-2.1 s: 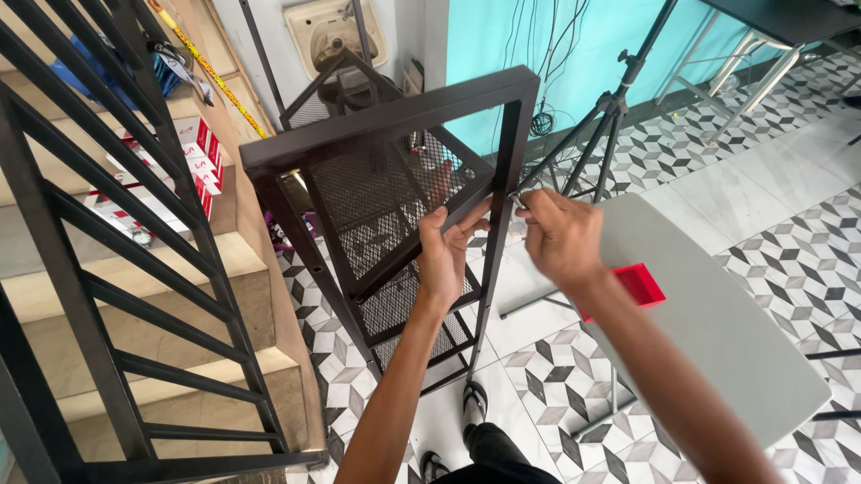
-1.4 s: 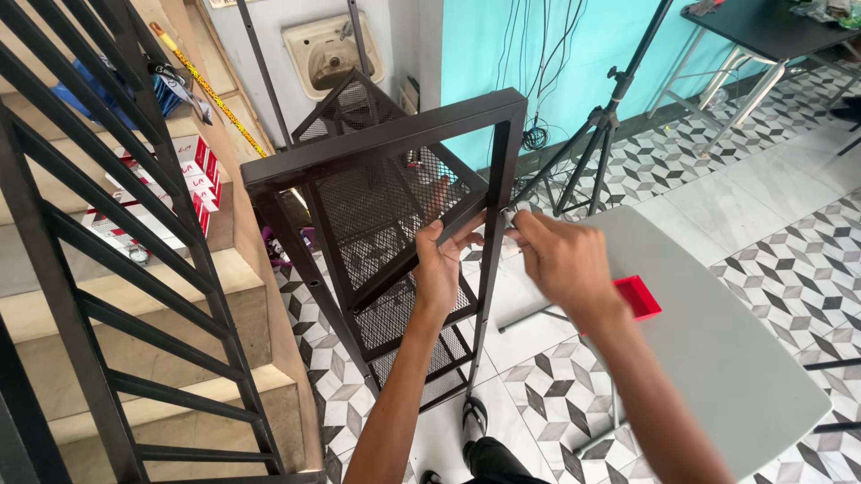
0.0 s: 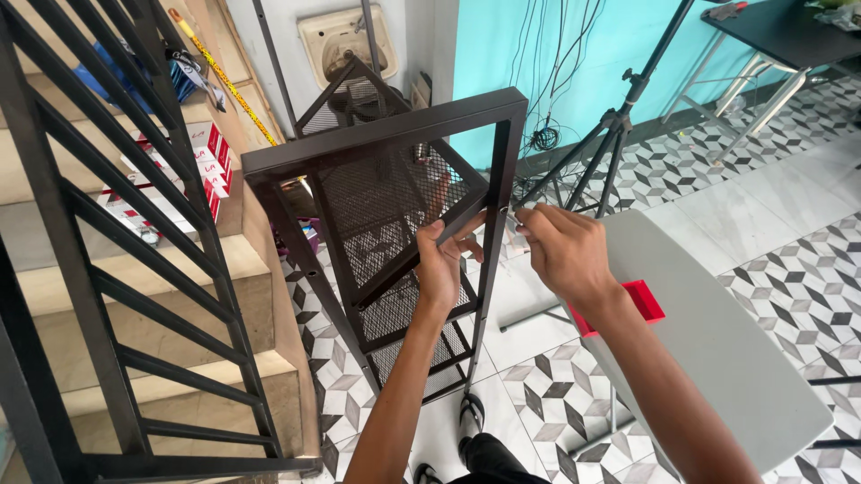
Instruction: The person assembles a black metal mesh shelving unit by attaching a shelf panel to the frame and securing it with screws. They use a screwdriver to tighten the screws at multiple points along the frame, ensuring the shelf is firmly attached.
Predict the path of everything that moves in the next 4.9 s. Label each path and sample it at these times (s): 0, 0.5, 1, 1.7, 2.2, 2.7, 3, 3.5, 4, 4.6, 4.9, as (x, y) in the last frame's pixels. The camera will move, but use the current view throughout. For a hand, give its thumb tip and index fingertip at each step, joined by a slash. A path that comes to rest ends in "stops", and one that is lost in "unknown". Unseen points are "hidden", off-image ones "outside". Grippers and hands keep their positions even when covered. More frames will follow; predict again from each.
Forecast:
black mesh shelf panel: (383, 198) (382, 202) (382, 205) (390, 185) (400, 184) (395, 186) (389, 186) (392, 186) (402, 182) (409, 193) (371, 144)
silver hex key: (517, 215) (513, 216) (512, 214) (518, 205) (506, 208) (506, 206) (508, 202) (504, 202) (510, 187) (504, 219) (500, 240)
small dark screw: (503, 211) (503, 211) (503, 211) (503, 211) (498, 208) (499, 200) (500, 197) (498, 195) (506, 180) (486, 187) (486, 187)
left hand: (436, 221)/(480, 212) (434, 222)/(478, 210) (436, 223)/(481, 213) (435, 228)/(479, 214) (436, 215)/(476, 211) (436, 211)/(475, 204) (437, 212)/(479, 200) (435, 207)/(480, 193) (445, 195)/(484, 182) (432, 213)/(473, 210) (441, 263)/(442, 247)
right hand: (527, 227)/(524, 218) (541, 214)/(529, 213) (535, 215)/(526, 216) (523, 211)/(518, 208) (508, 211)/(513, 209) (506, 210)/(516, 208) (528, 212)/(519, 208) (515, 209)/(511, 211) (512, 190)/(500, 209) (513, 223)/(498, 239) (507, 242)/(491, 253)

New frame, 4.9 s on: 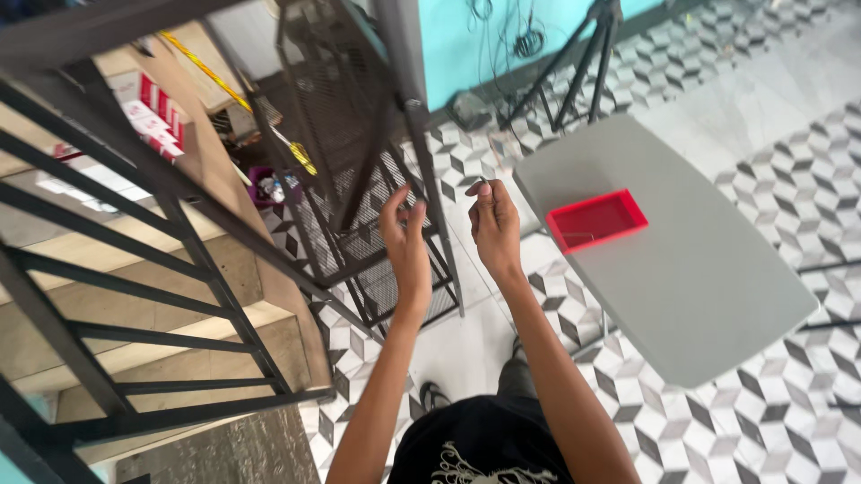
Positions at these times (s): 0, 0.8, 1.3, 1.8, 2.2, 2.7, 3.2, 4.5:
black mesh shelf panel: (336, 101) (336, 101) (336, 101) (336, 101) (336, 101) (336, 101) (340, 93) (264, 97)
silver hex key: (478, 181) (452, 203) (441, 236) (454, 260) (440, 263) (413, 214) (441, 171) (334, 201)
small dark screw: hidden (412, 169) (417, 204) (429, 262) (414, 261) (322, 245) hidden (292, 184)
left hand: (415, 208)/(418, 193) (404, 190)/(407, 187) (420, 227)/(420, 213) (425, 270)/(428, 258) (414, 268)/(413, 263) (336, 226)/(342, 227) (346, 172)/(370, 184) (246, 163)/(261, 136)
right hand: (484, 183)/(469, 197) (443, 200)/(445, 207) (434, 232)/(431, 237) (447, 256)/(440, 261) (427, 260)/(419, 262) (400, 216)/(394, 218) (433, 160)/(420, 165) (312, 207)/(308, 189)

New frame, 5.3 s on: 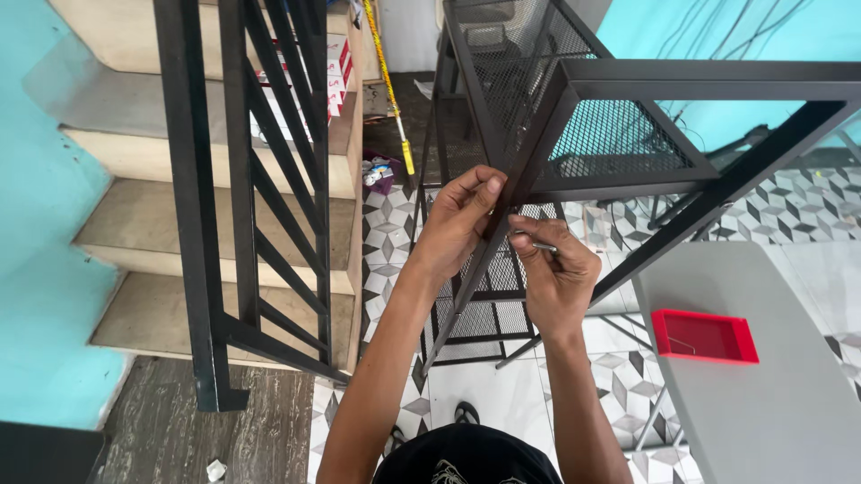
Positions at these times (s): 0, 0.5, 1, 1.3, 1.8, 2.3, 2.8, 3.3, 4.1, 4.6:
black mesh shelf panel: (572, 108) (443, 100) (413, 95) (411, 71) (315, 35) (253, 42) (389, 127) (423, 149) (417, 132) (411, 146)
silver hex key: (538, 245) (539, 247) (537, 249) (532, 257) (513, 260) (517, 246) (528, 233) (505, 221) (497, 216) (466, 232)
small dark screw: (511, 215) (505, 223) (506, 222) (502, 232) (509, 232) (520, 215) (513, 214) (498, 210) stops
left hand: (493, 186)/(506, 186) (486, 204)/(500, 200) (476, 206)/(481, 175) (484, 207)/(497, 183) (488, 211)/(503, 183) (478, 199)/(509, 182) (492, 201)/(508, 164) (491, 201)/(503, 169) (498, 198)/(501, 178) (485, 199)/(500, 179)
right hand: (516, 237)/(518, 225) (505, 235)/(509, 230) (504, 231)/(510, 235) (502, 238)/(508, 242) (507, 237)/(513, 254) (514, 215)/(503, 241) (527, 238)/(519, 234) (501, 225)/(509, 228) (488, 230)/(503, 237) (500, 222)/(491, 221)

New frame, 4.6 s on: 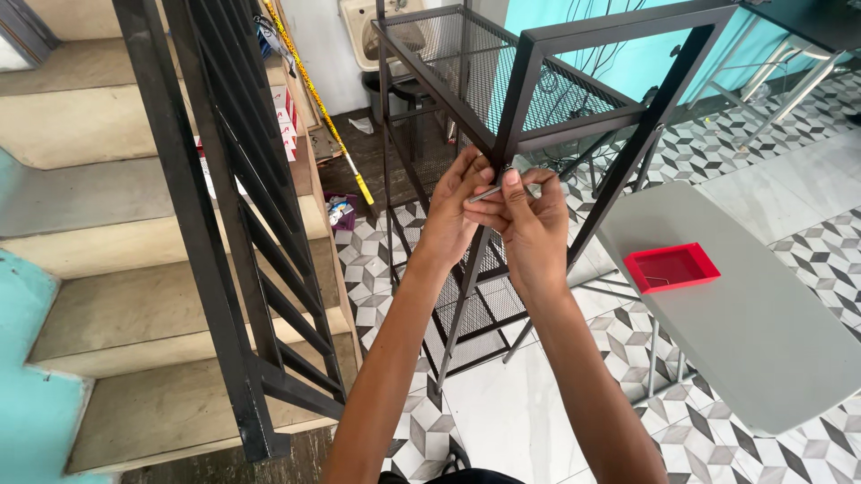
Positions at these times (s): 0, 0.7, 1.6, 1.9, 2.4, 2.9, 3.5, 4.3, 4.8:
black mesh shelf panel: (491, 78) (485, 82) (483, 73) (473, 76) (470, 74) (471, 69) (466, 73) (475, 78) (474, 62)
silver hex key: (484, 195) (467, 194) (536, 188) (525, 206) (511, 199) (516, 182) (507, 188) (511, 178) (528, 169)
small dark screw: (503, 172) (498, 177) (514, 187) (515, 192) (504, 188) (508, 174) (500, 180) (505, 167) (523, 159)
left hand: (486, 169)/(490, 151) (486, 184)/(482, 154) (491, 183)/(482, 159) (487, 185)/(485, 159) (487, 186)/(486, 164) (485, 182)/(483, 160) (480, 156)/(492, 153) (484, 159)/(492, 151) (514, 175)/(520, 153)
right hand: (513, 176)/(503, 180) (499, 196)/(498, 183) (525, 194)/(526, 189) (526, 212)/(534, 217) (511, 207)/(539, 221) (531, 192)/(532, 231) (509, 199)/(530, 221) (525, 178)/(520, 216) (537, 164)/(534, 204)

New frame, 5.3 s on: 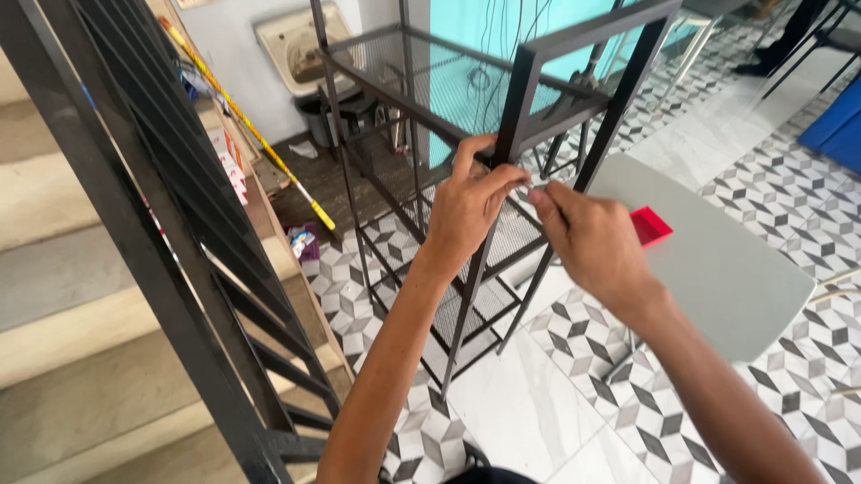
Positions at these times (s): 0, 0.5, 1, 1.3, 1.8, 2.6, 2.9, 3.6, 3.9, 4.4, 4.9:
black mesh shelf panel: (457, 83) (449, 77) (454, 75) (446, 74) (458, 74) (454, 65) (462, 68) (461, 69) (464, 76) (462, 85) (462, 85)
silver hex key: (527, 186) (524, 171) (527, 174) (527, 173) (535, 177) (523, 167) (532, 175) (533, 175) (536, 180) (540, 222) (521, 183)
small dark screw: (518, 177) (515, 165) (519, 167) (518, 167) (525, 168) (523, 160) (529, 164) (529, 167) (520, 173) stops
left hand: (521, 179)/(524, 172) (516, 168)/(515, 160) (517, 166)/(514, 159) (511, 168)/(515, 157) (511, 166)/(516, 160) (515, 161)/(508, 155) (518, 162)/(511, 167) (521, 167)/(515, 164) (517, 174)/(501, 156) (534, 230)/(528, 225) (456, 175)/(471, 171)
right hand: (536, 197)/(550, 213) (541, 170)/(544, 212) (526, 185)/(566, 190) (546, 161)/(543, 206) (551, 181)/(590, 166) (537, 171)/(528, 222) (532, 212)/(545, 185) (531, 206)/(552, 194) (533, 179)/(553, 188) (558, 192)/(565, 211) (528, 193)/(530, 189)

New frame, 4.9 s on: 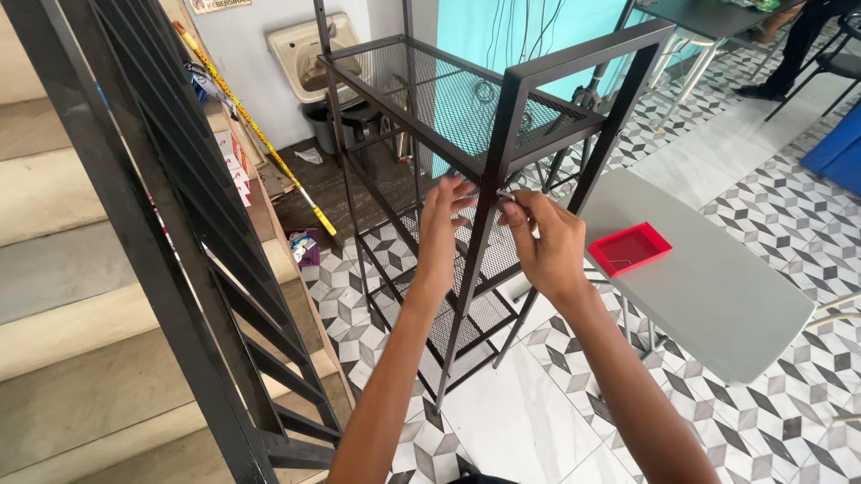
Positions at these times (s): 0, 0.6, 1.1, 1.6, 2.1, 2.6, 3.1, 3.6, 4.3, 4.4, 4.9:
silver hex key: (506, 196) (496, 196) (496, 183) (497, 188) (495, 190) (475, 215) (475, 212) (461, 202) (461, 184) (468, 185) (527, 174)
small dark screw: (499, 192) (489, 188) (489, 180) (496, 180) (496, 173) (487, 175) (488, 178) stops
left hand: (445, 186)/(461, 183) (466, 157)/(485, 167) (462, 158)/(475, 162) (464, 154)/(477, 155) (470, 152)/(479, 154) (472, 155)/(486, 163) (463, 215)/(472, 207) (463, 215)/(470, 205) (467, 151)/(477, 167) stops
right hand: (512, 206)/(515, 202) (505, 202)/(510, 196) (516, 191)/(512, 187) (511, 195)/(511, 194) (497, 197)/(479, 217) (500, 192)/(477, 211) (502, 195)/(480, 206) (478, 221)/(466, 199) (478, 207)/(460, 190) (474, 193)/(467, 188) (537, 172)/(523, 184)

